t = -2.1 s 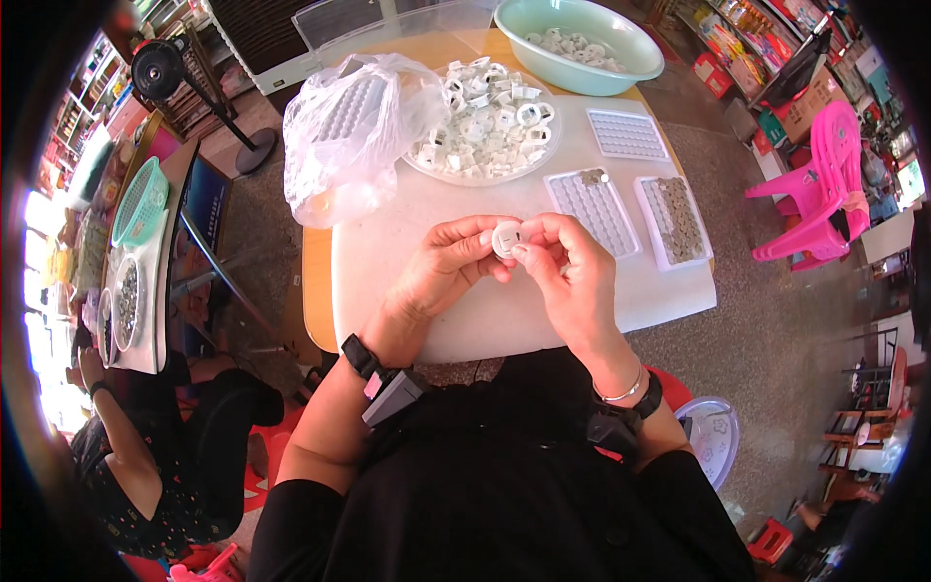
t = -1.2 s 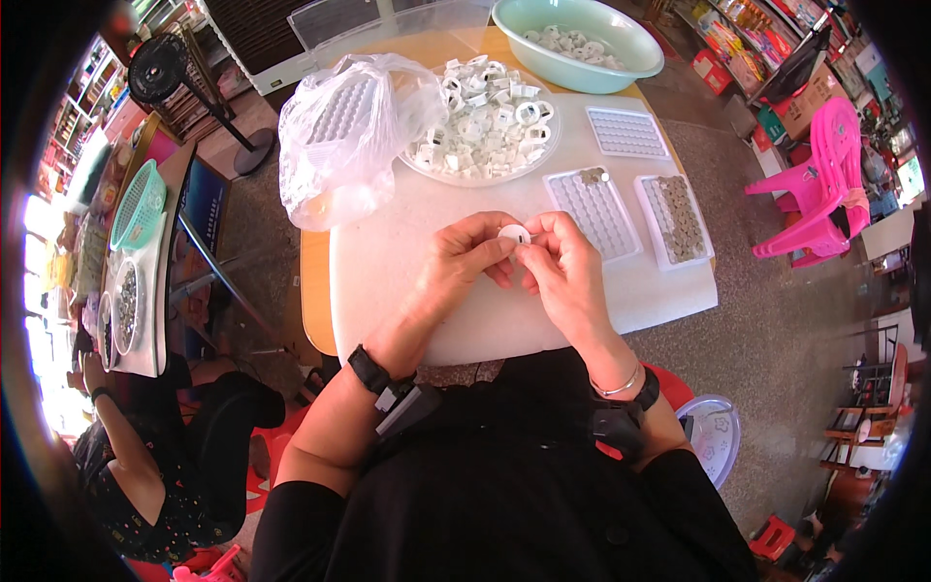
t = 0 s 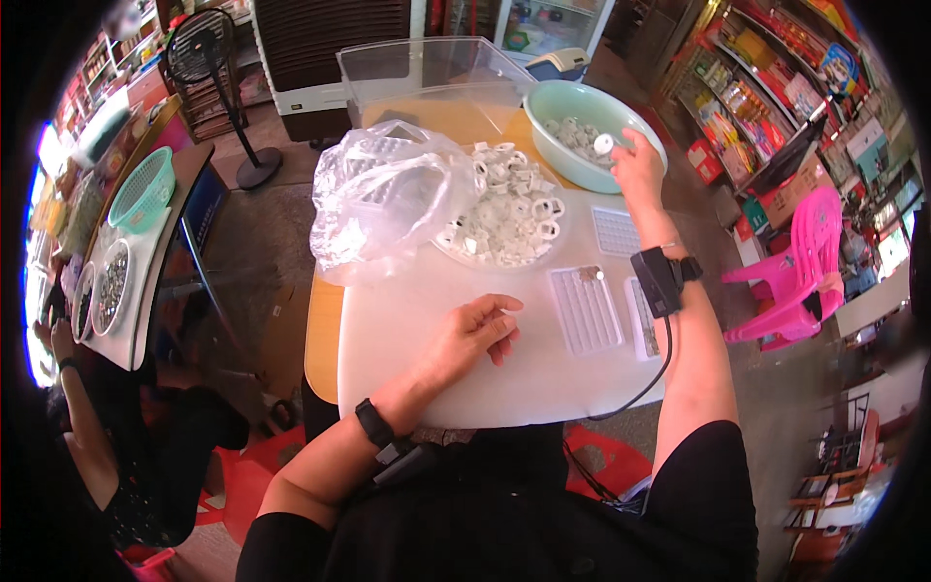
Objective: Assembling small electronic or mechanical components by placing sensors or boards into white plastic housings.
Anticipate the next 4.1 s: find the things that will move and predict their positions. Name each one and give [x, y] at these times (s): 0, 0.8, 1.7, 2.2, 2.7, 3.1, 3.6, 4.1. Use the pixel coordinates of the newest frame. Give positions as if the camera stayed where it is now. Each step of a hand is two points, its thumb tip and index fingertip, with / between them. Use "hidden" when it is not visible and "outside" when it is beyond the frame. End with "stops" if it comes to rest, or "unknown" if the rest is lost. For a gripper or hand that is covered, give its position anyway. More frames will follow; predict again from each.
round white plastic housing: hidden [502, 284] [514, 337] [511, 330] [503, 324] stops
left hand: [503, 319]/[512, 310] [482, 291]/[497, 282] [490, 306]/[512, 322] [494, 319]/[514, 314] [488, 321]/[508, 316] stops
right hand: [603, 146]/[604, 137] [518, 293]/[510, 282] [530, 325]/[522, 321] [531, 328]/[529, 322] [597, 293]/[597, 289] [583, 289]/[579, 275] [604, 309]/[601, 297] [586, 324]/[585, 322]

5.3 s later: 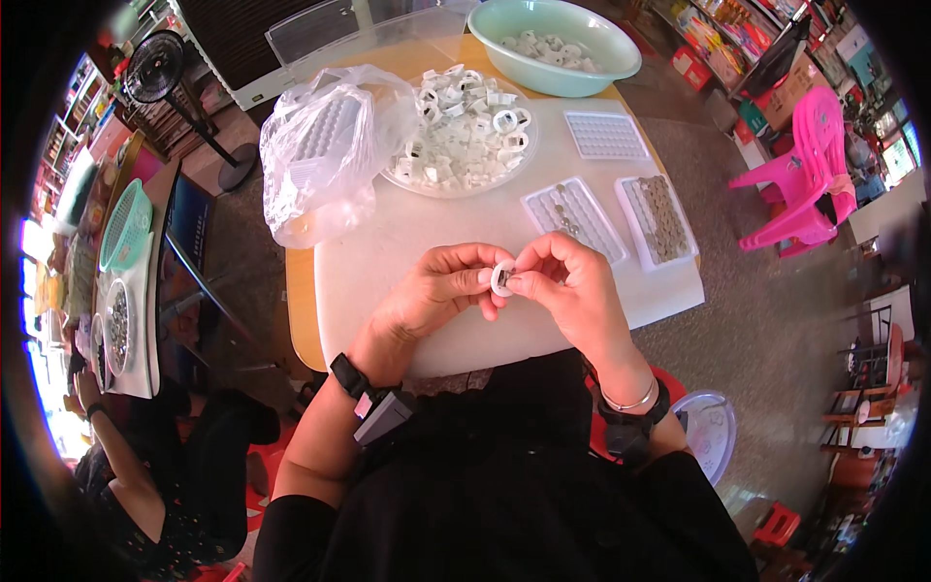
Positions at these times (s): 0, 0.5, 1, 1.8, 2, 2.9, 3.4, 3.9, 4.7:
round white plastic housing: [503, 278] [495, 254] [498, 253] [497, 253] [497, 256] [500, 262] [501, 274] [503, 278] [495, 264]
left hand: [489, 271]/[513, 264] [477, 251]/[498, 243] [478, 249]/[497, 238] [479, 249]/[499, 242] [478, 252]/[501, 246] [483, 255]/[503, 252] [486, 267]/[504, 263] [490, 272]/[506, 265] [483, 258]/[500, 254]
right hand: [516, 281]/[521, 272] [583, 215]/[585, 213] [567, 212]/[571, 210] [526, 248]/[526, 242] [520, 255]/[519, 246] [517, 261]/[516, 255] [515, 274]/[512, 258] [514, 273]/[513, 263] [512, 265]/[508, 248]

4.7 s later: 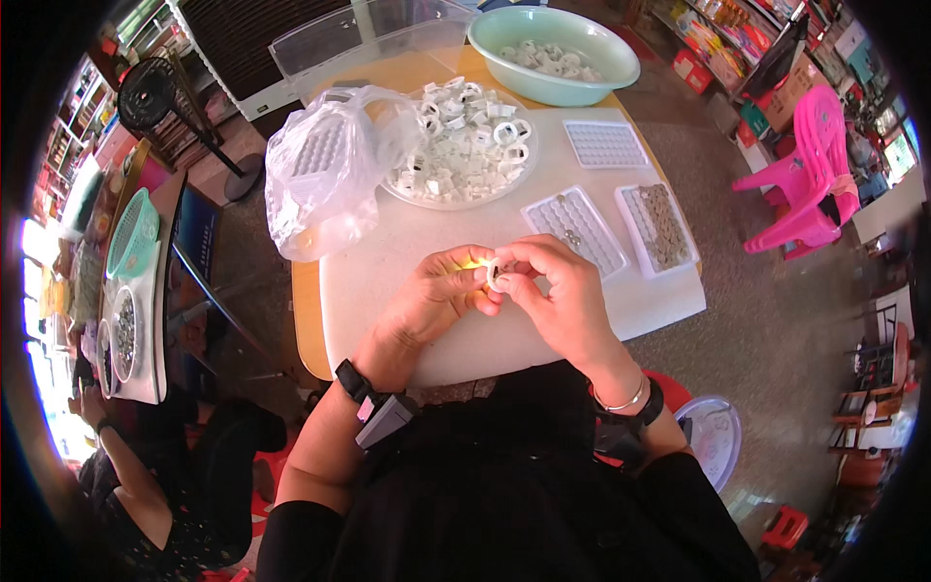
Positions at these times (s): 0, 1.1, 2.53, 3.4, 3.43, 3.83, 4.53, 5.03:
round white plastic housing: [495, 275] [507, 271] [487, 246] [457, 228] [458, 226] [460, 229] [473, 238] [489, 256]
small white plastic cover: hidden hidden hidden [493, 259] [496, 266] [496, 280] [511, 260] [491, 258]
left hand: [483, 269]/[499, 265] [499, 269]/[509, 267] [466, 248]/[488, 237] [438, 229]/[461, 225] [437, 228]/[460, 223] [441, 231]/[462, 227] [452, 237]/[476, 233] [470, 251]/[494, 241]
right hand: [510, 276]/[507, 260] [514, 288]/[513, 270] [509, 190]/[516, 190] [501, 244]/[502, 238] [501, 255]/[502, 249] [520, 280]/[518, 272] [527, 266]/[527, 260] [514, 272]/[507, 257]

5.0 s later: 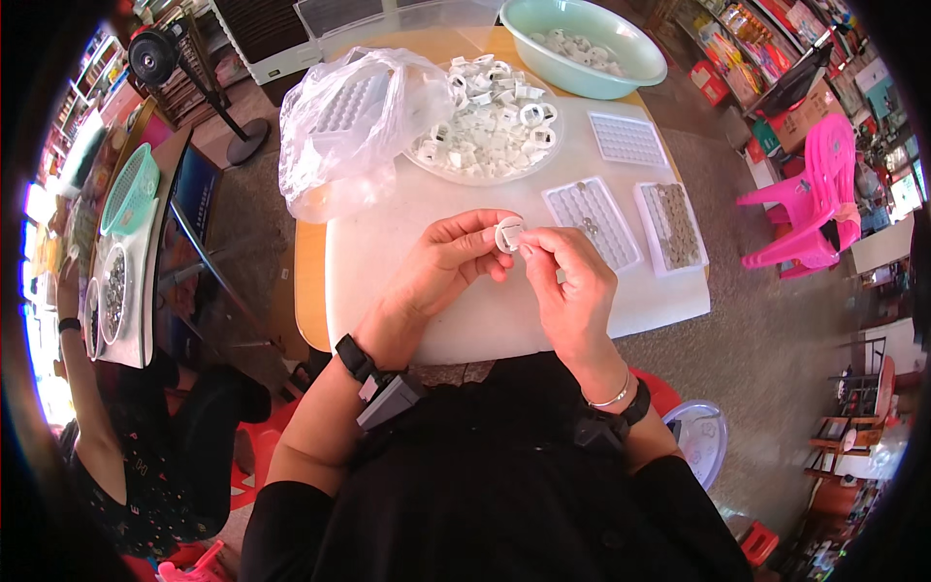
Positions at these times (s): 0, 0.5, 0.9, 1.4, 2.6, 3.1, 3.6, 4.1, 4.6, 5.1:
round white plastic housing: [509, 234] [512, 241] [517, 238] [516, 236] [513, 237] [510, 239] [507, 230] [511, 233] [510, 233] [546, 195]
left hand: [490, 228]/[514, 220] [494, 237]/[517, 230] [496, 231]/[510, 219] [507, 239]/[516, 226] [503, 235]/[513, 230] [501, 242]/[508, 229] [501, 236]/[506, 226] [505, 241]/[511, 228] [506, 235]/[511, 229] [493, 218]/[505, 212]
right hand: [534, 253]/[530, 237] [532, 249]/[532, 238] [526, 246]/[531, 230] [525, 244]/[531, 231] [522, 252]/[523, 231] [520, 246]/[524, 234] [521, 238]/[526, 224] [519, 245]/[524, 231] [523, 238]/[531, 225] [560, 187]/[556, 190]

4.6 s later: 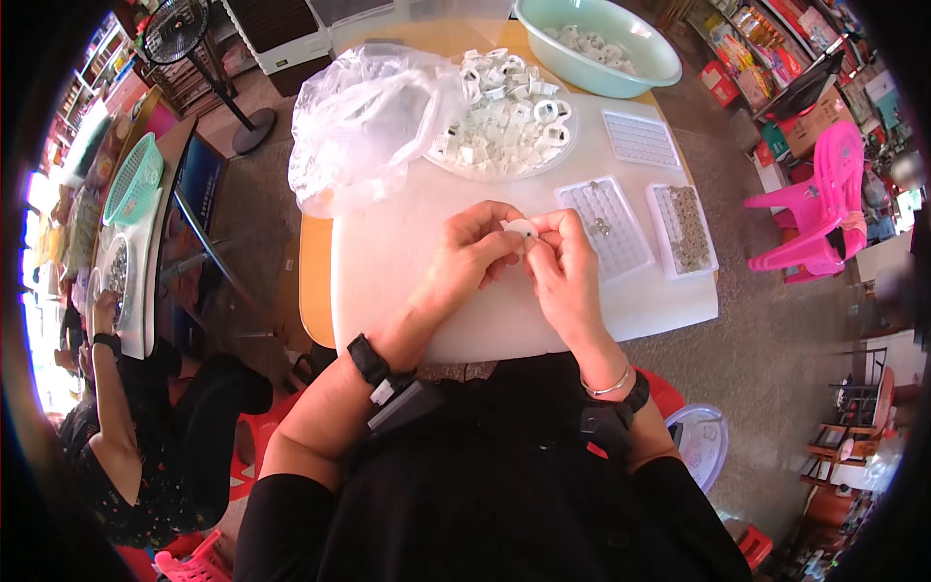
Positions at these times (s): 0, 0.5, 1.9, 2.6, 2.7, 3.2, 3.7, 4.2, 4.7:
round white plastic housing: [521, 231] [559, 195] hidden hidden hidden hidden hidden hidden hidden
round white plastic housing: hidden hidden [521, 120] [527, 248] [528, 250] [518, 235] [524, 238] [527, 245] [532, 258]
left hand: [517, 234]/[522, 228] [504, 216]/[516, 210] [511, 225]/[522, 221] [506, 228]/[533, 233] [510, 237]/[535, 240] [499, 229]/[519, 224] [506, 232]/[525, 226] [509, 237]/[532, 232] [517, 249]/[540, 246]
right hand: [534, 238]/[543, 225] [574, 187]/[569, 190] [538, 132]/[530, 119] [545, 237]/[535, 225] [547, 242]/[541, 227] [631, 238]/[629, 231] [608, 228]/[604, 222] [546, 249]/[545, 240] [544, 250]/[548, 242]

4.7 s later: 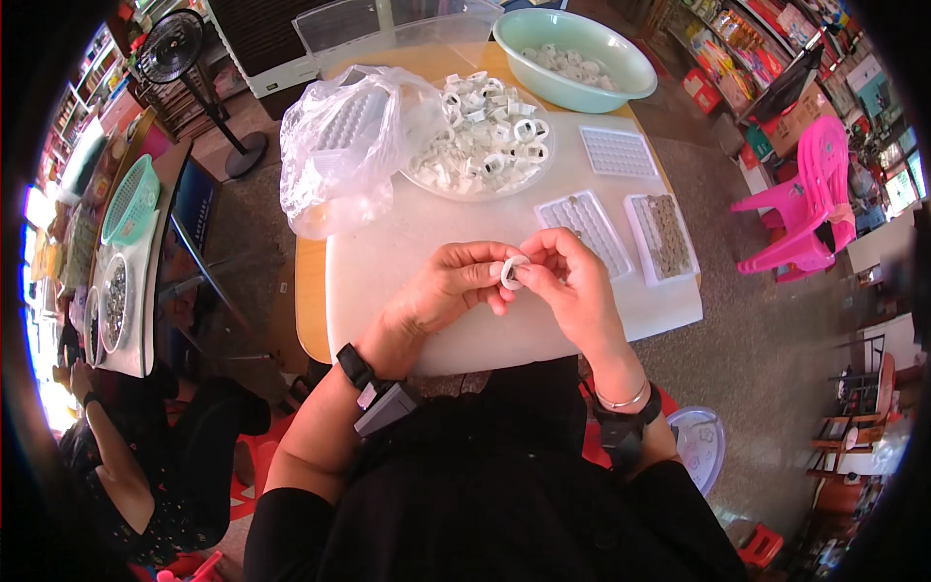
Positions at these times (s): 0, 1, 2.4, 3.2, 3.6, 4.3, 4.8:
round white plastic housing: [514, 272] [505, 251] [504, 250] [504, 249] [507, 250] [506, 255] [508, 259]
left hand: [499, 264]/[521, 260] [488, 247]/[509, 243] [486, 247]/[506, 241] [488, 245]/[508, 243] [489, 246]/[507, 242] [490, 249]/[508, 245] [493, 255]/[511, 246]
right hand: [524, 263]/[527, 256] [582, 231]/[584, 227] [523, 256]/[520, 242] [524, 259]/[524, 246] [524, 256]/[528, 243] [524, 263]/[521, 252] [523, 259]/[519, 243]

